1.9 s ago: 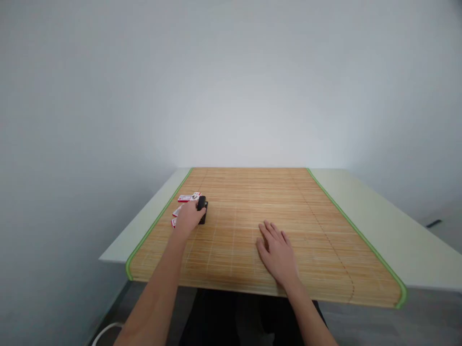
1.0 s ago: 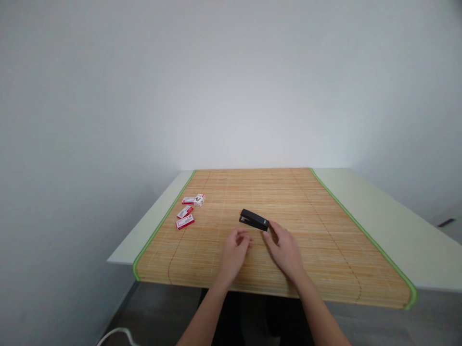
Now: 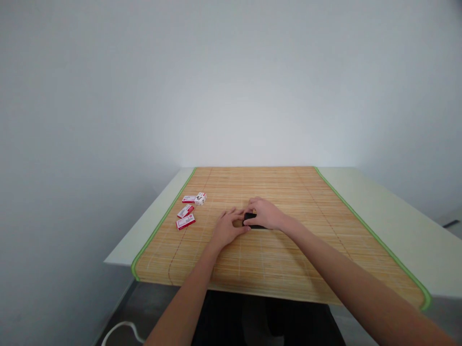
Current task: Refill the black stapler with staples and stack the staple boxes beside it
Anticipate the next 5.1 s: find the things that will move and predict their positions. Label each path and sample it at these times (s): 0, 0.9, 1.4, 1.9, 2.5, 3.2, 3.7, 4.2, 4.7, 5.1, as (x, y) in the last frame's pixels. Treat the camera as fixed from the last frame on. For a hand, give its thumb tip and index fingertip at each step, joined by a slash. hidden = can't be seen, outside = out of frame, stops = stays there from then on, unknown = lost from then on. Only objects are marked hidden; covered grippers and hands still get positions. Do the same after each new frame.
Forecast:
black stapler: (253, 221) (272, 222) stops
red and white staple box: (186, 222) (186, 222) (186, 222) (186, 222) (186, 222) (191, 221) (195, 222) stops
left hand: (250, 229)/(249, 219) (250, 230)/(248, 220) (250, 229)/(247, 221) (250, 230)/(247, 220) (251, 228)/(249, 218) (189, 227)/(186, 220) (192, 218)/(185, 215) (191, 208)/(185, 207) (190, 202)/(187, 197) (189, 203)/(186, 195)
right hand: (245, 222)/(248, 219) (301, 220)/(300, 213) (304, 225)/(301, 218) (299, 232)/(305, 210) (295, 236)/(304, 216) (295, 237)/(300, 216) (295, 237)/(301, 216) (295, 235)/(305, 215) stops

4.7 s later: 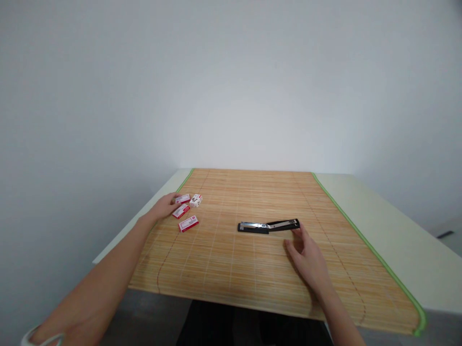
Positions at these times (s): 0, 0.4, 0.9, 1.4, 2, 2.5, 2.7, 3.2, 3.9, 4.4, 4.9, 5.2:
black stapler: (269, 227) (269, 227) (269, 227) (269, 227) (269, 227) (269, 227) (269, 227) (269, 227) (269, 227) (269, 227) (258, 224) (260, 225)
red and white staple box: (183, 199) (181, 198) (202, 212) (180, 205) (249, 257) (259, 258) (264, 257) stops
left hand: (184, 203)/(182, 198) (183, 204)/(180, 196) (202, 218)/(202, 209) (187, 214)/(181, 205) (253, 265)/(253, 245) (257, 268)/(257, 251) (265, 268)/(264, 250) (270, 269)/(267, 249) (251, 263)/(249, 249) stops
right hand: (290, 240)/(302, 220) (291, 241)/(301, 222) (291, 241)/(301, 223) (291, 241)/(300, 222) (297, 245)/(297, 239) (283, 278)/(270, 265) (285, 278)/(274, 264) (284, 263)/(279, 245) (278, 264)/(273, 248) (257, 254)/(253, 253) (269, 225)/(264, 212) (274, 221)/(266, 211)

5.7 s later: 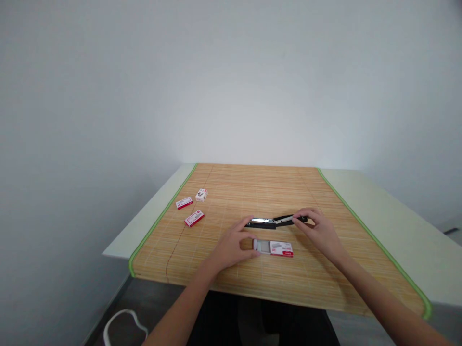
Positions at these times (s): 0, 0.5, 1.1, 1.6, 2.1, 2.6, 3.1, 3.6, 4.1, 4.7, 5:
red and white staple box: (273, 248) (278, 253) (278, 257) (278, 257) (278, 257) (278, 255) (276, 251) stops
silver strip of staples: hidden hidden hidden hidden hidden (265, 251) (273, 228) (260, 219) (257, 222) stops
left hand: (259, 256)/(260, 242) (265, 259)/(266, 247) (263, 260)/(264, 245) (264, 260)/(263, 246) (263, 259)/(263, 246) (263, 260)/(264, 245) (264, 256)/(262, 246) (255, 232)/(254, 221) stops
right hand: (297, 220)/(295, 218) (306, 224)/(304, 221) (266, 251)/(265, 256) (267, 252)/(264, 255) (269, 253)/(263, 253) (268, 253)/(266, 253) (276, 231)/(273, 228) (262, 221)/(263, 220) (261, 225)/(260, 223) stops

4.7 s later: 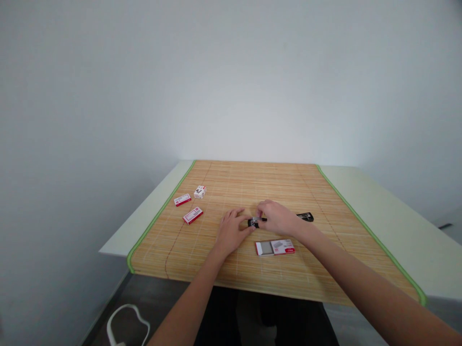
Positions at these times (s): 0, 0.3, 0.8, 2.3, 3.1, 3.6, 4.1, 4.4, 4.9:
black stapler: (279, 221) (279, 220) (276, 221) (262, 220) (267, 222) stops
left hand: (254, 228)/(253, 218) (254, 228)/(253, 218) (254, 228)/(253, 218) (255, 229)/(254, 219) (260, 257)/(262, 251) (259, 255)/(260, 245) (262, 256)/(262, 248) (266, 256)/(267, 249) (264, 256)/(265, 246)
right hand: (260, 221)/(259, 219) (259, 223)/(259, 220) (270, 223)/(267, 224) (258, 223)/(255, 220) (287, 254)/(277, 242) (286, 255)/(277, 241) (281, 255)/(272, 241) (278, 256)/(269, 242) (274, 256)/(267, 242)

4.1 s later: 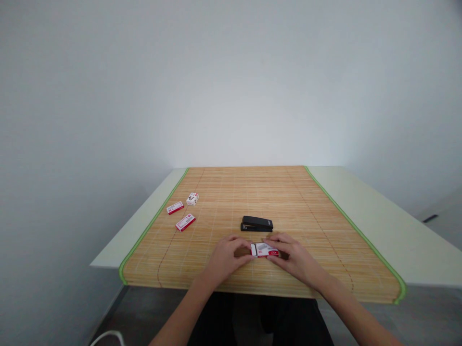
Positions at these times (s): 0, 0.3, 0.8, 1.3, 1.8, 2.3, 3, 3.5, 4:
black stapler: (257, 224) (257, 224) (257, 224) (260, 226) (301, 233) (290, 236) (279, 239) stops
red and white staple box: (265, 250) (264, 250) (262, 249) (259, 249) (260, 248) (280, 243) (270, 247) (271, 255) (271, 255)
red and white staple box: (186, 222) (186, 222) (186, 222) (186, 222) (186, 222) (186, 222) (186, 222) (186, 222) (216, 230)
left hand: (253, 258)/(253, 250) (256, 258)/(257, 251) (255, 258)/(256, 248) (248, 247)/(253, 240) (270, 266)/(257, 237) (282, 257)/(278, 230) (272, 268)/(270, 232) (184, 231)/(188, 215) (224, 240)/(219, 227)
right hand: (271, 256)/(262, 243) (268, 257)/(259, 244) (264, 257)/(257, 244) (269, 232)/(263, 216) (302, 245)/(304, 230) (292, 252)/(290, 240) (283, 260)/(279, 242) (286, 263)/(284, 234) (286, 263)/(283, 235)

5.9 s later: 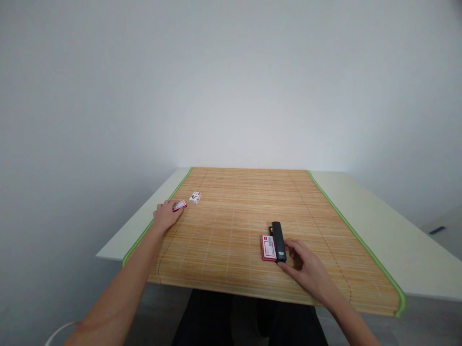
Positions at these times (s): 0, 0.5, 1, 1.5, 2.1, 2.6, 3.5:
red and white staple box: (179, 206) (204, 229) (267, 246) stops
small white patterned box: (195, 197) (195, 197) (195, 197) (195, 197) (195, 197) (201, 199) (263, 228)
left hand: (184, 209)/(181, 203) (207, 237)/(208, 218) (276, 264)/(273, 238) (281, 265)/(276, 237) (233, 219)/(228, 208) (209, 202)/(203, 193) (262, 231)/(264, 219)

